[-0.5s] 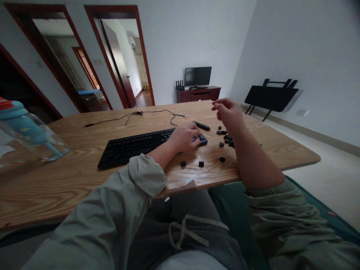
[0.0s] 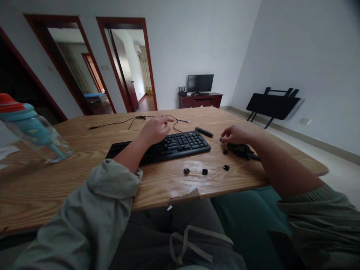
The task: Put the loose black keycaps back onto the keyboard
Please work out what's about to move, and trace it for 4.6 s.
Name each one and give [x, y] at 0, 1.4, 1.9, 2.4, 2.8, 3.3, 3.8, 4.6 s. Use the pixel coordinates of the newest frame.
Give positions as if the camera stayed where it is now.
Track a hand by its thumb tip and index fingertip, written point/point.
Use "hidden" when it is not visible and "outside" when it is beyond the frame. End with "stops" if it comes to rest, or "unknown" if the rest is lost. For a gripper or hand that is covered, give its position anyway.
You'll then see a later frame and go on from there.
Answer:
black keycap: [222, 140] [156, 136] [101, 159] [145, 152] [154, 153] [155, 154] hidden hidden
left hand: [168, 127]/[174, 123] [154, 139]/[154, 137] [101, 162]/[99, 162] [146, 156]/[148, 153] [157, 157]/[159, 155] [158, 157]/[159, 157] [159, 161]/[159, 160] [154, 151]/[158, 144]
right hand: [222, 141]/[223, 140] [177, 139]/[173, 134] [183, 144]/[182, 144] [183, 147]/[182, 148] [183, 146]/[183, 147] [183, 147]/[183, 147] [183, 147]/[183, 147] [225, 133]/[223, 133]

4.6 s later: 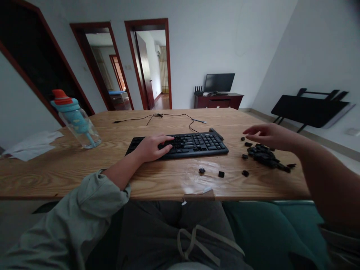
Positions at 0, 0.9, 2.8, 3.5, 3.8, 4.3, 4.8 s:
black keycap: hidden hidden [255, 144] [205, 135] [198, 135] [196, 141] [196, 147]
left hand: [171, 147]/[174, 141] [161, 137]/[162, 138] [156, 134]/[157, 136] [188, 136]/[188, 132] [198, 136]/[201, 135] [196, 144]/[196, 144] [193, 149]/[195, 148]
right hand: [245, 136]/[243, 137] [261, 150]/[258, 152] [259, 145]/[253, 146] [205, 137]/[203, 138] [199, 138]/[196, 138] [198, 146]/[196, 144] [198, 149]/[196, 151]

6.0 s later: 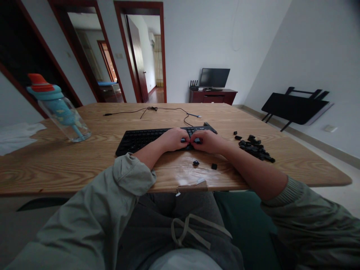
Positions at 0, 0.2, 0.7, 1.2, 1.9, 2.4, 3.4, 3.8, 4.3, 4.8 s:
black keycap: hidden hidden hidden hidden hidden hidden [206, 123] [192, 131] [194, 143] [194, 142]
left hand: [187, 144]/[188, 145] [187, 144]/[188, 145] [187, 143]/[189, 145] [188, 144]/[188, 146] [185, 146]/[191, 144] [183, 140]/[190, 138] [180, 135]/[186, 135] [184, 135]/[189, 129] [182, 134]/[186, 131] [180, 133]/[186, 130]
right hand: [194, 144]/[189, 145] [194, 145]/[190, 144] [194, 144]/[190, 144] [195, 145]/[190, 146] [249, 113]/[246, 115] [270, 144]/[263, 141] [210, 127]/[209, 124] [196, 135]/[196, 132] [198, 147]/[193, 146] [197, 145]/[193, 143]

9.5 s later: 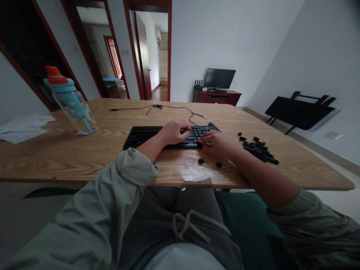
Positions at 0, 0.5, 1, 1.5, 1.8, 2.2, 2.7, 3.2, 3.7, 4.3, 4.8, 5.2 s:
left hand: [187, 133]/[190, 133] [187, 131]/[190, 131] [187, 131]/[190, 131] [191, 132]/[191, 129] [192, 132]/[191, 129] [194, 142]/[196, 142] [195, 145]/[194, 146] [195, 145]/[197, 145] [194, 145]/[198, 143] [194, 145]/[195, 144] [194, 145]/[197, 144] [194, 145]/[200, 142]

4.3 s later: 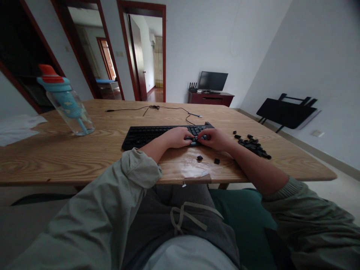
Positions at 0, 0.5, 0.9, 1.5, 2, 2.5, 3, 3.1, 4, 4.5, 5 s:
black keycap: [237, 137] [237, 137] [237, 137] [237, 137] [237, 137] [236, 136] [217, 128] [202, 127] [177, 111] [124, 115] [118, 123]
left hand: [192, 142]/[193, 142] [193, 142]/[195, 141] [192, 142]/[198, 140] [192, 143]/[194, 142] [190, 137]/[195, 132] [196, 140]/[195, 139] [194, 131]/[194, 127] [198, 132]/[197, 127] [178, 116]/[173, 118] [125, 115]/[124, 119] [120, 124]/[113, 123]
right hand: [199, 140]/[198, 141] [199, 141]/[197, 141] [199, 140]/[196, 142] [199, 141]/[198, 143] [233, 129]/[230, 128] [238, 135]/[239, 137] [219, 132]/[217, 128] [203, 132]/[202, 127] [215, 118]/[215, 115] [213, 120]/[212, 118] [209, 125]/[208, 123]

